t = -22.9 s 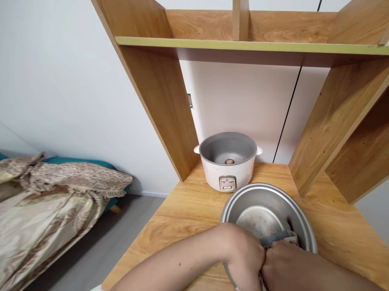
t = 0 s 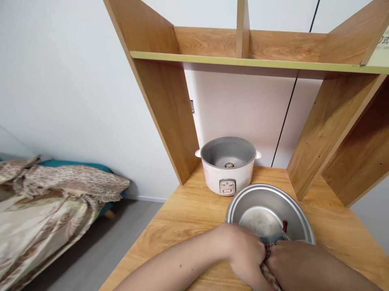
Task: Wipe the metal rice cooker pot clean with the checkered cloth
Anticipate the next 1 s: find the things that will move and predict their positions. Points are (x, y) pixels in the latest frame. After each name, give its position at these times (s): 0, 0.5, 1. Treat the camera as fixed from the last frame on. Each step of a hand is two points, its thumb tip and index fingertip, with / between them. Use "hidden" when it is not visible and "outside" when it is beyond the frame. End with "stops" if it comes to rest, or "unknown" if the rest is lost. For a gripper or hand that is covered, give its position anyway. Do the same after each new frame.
right hand: outside outside/(272, 285) (267, 289)/(273, 290)

